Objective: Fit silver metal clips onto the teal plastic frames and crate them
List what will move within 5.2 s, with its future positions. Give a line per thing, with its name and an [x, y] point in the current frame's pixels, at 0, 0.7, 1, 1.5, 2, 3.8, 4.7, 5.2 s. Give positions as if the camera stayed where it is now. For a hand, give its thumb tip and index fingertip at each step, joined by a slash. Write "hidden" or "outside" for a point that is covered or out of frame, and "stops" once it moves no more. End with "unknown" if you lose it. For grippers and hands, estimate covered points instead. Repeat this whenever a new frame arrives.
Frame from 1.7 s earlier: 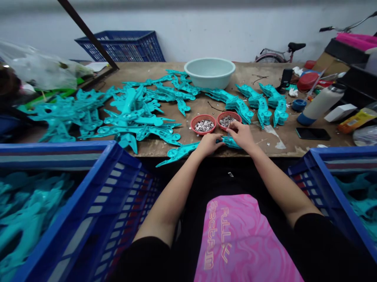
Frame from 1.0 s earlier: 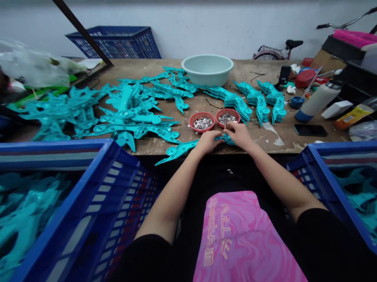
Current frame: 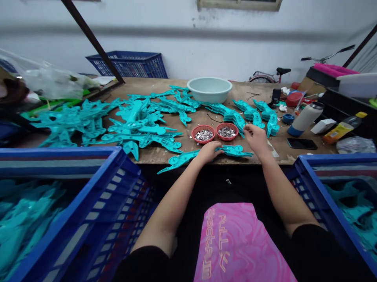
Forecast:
stack of teal plastic frames: [219, 150] [211, 150] [211, 150] [215, 150] [211, 151] [223, 146] [222, 148] [225, 149]
teal plastic frame: [223, 148] [218, 141] [196, 119] [236, 84] [211, 145] hidden hidden hidden
teal plastic frame: [139, 139] [139, 139] [139, 139] [139, 139] [139, 139] [130, 99] [223, 142] hidden
left hand: [224, 151]/[223, 148] [219, 138]/[221, 134] [203, 127]/[206, 127] [218, 157]/[219, 150] [220, 166]/[221, 164] [133, 100]/[123, 94] [197, 153]/[197, 143] [200, 158]/[195, 146]
right hand: [245, 130]/[242, 130] [227, 147]/[223, 139] [208, 128]/[213, 134] [243, 102]/[242, 105] [234, 153]/[231, 140] [248, 150]/[244, 146] [238, 146]/[238, 140] [242, 151]/[242, 144]

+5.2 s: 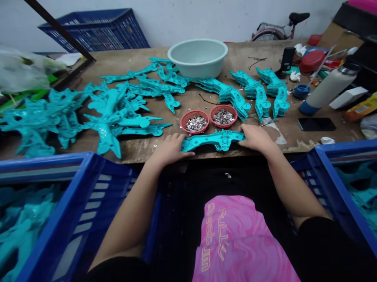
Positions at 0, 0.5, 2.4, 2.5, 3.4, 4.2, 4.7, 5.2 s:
stack of teal plastic frames: [221, 140] [216, 139] [218, 138] [218, 138] [218, 138] [228, 137] [207, 141] [204, 140]
small silver metal clip: hidden hidden hidden [226, 110] [218, 106] [231, 130] [233, 131] [234, 132]
left hand: [193, 154]/[186, 140] [190, 152]/[179, 133] [195, 121]/[196, 122] [195, 120]/[196, 121] [218, 111]/[220, 108] [230, 131]/[232, 132] [231, 135]/[233, 134] [231, 135]/[234, 135]
right hand: [241, 142]/[242, 133] [230, 142]/[230, 129] [229, 110]/[225, 109] [229, 111]/[225, 111] [222, 107]/[221, 107] [242, 128]/[238, 130] [243, 130]/[244, 129] [239, 132]/[240, 133]

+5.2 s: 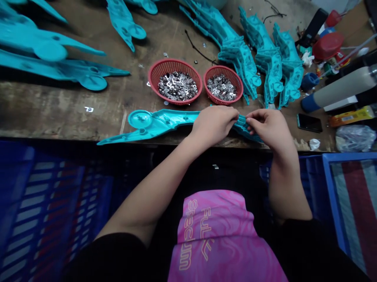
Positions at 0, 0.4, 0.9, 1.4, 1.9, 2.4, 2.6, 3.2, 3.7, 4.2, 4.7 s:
stack of teal plastic frames: [191, 119] [191, 119] [195, 121] [233, 123] [234, 123] [233, 121] [231, 120] [228, 120] [230, 123] [231, 123] [228, 120]
thin wooden stick: hidden hidden hidden [247, 112] [240, 116] [275, 113] [266, 111] [245, 108] [236, 110] [235, 113] [242, 117]
small silver metal clip: [238, 118] [238, 117] [256, 112] hidden hidden hidden hidden hidden hidden hidden hidden
left hand: [234, 120]/[236, 121] [234, 120]/[236, 120] [255, 112]/[258, 105] [237, 131]/[240, 114] [232, 124]/[238, 116] [233, 125]/[239, 108] [233, 124]/[239, 108] [230, 124]/[235, 108] [231, 124]/[236, 116] [231, 124]/[235, 117] [230, 124]/[238, 113]
right hand: [245, 119]/[244, 120] [245, 120]/[243, 119] [256, 119]/[248, 103] [255, 111]/[249, 109] [243, 118]/[238, 119] [288, 108]/[282, 101] [273, 117]/[270, 111] [250, 116]/[245, 112] [241, 115]/[233, 117] [241, 116]/[233, 114] [252, 124]/[238, 118]

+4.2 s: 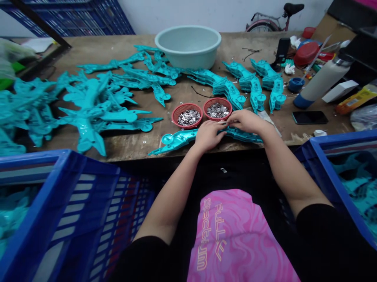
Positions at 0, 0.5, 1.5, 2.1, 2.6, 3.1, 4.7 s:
stack of teal plastic frames: [226, 132] [223, 130] [226, 131] [225, 130] [226, 130] [224, 131] [215, 133]
thin wooden stick: [226, 124] [232, 125] [252, 107] [239, 109] [238, 109] [231, 115] hidden
left hand: [225, 132]/[228, 127] [224, 132]/[228, 124] [225, 132]/[230, 126] [225, 132]/[230, 125] [226, 132]/[229, 127] [225, 132]/[227, 130] [216, 119]/[219, 115]
right hand: [230, 125]/[225, 125] [240, 129]/[231, 127] [246, 117]/[245, 117] [234, 117]/[234, 118] [235, 118]/[235, 120] [231, 121]/[231, 124] [270, 119]/[262, 114]

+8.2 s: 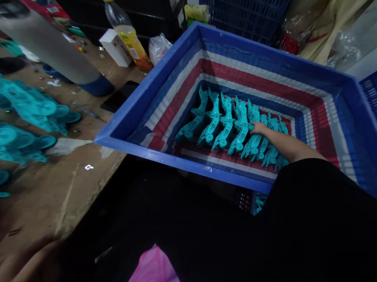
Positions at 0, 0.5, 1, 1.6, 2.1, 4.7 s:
stack of teal plastic frames: outside outside outside outside outside [234, 134]

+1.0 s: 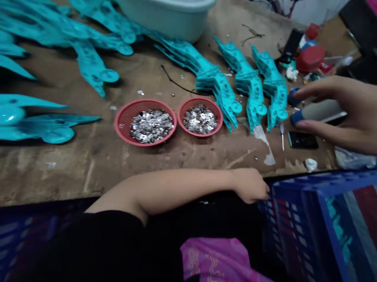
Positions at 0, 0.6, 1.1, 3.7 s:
stack of teal plastic frames: [211, 78] [208, 83] [225, 56] outside
left hand: [257, 198]/[256, 200] [262, 200]/[261, 203] [255, 196]/[253, 198] [257, 189]/[257, 187]
right hand: [275, 113]/[265, 86] [209, 94]/[200, 83] [226, 77]/[208, 64] unknown

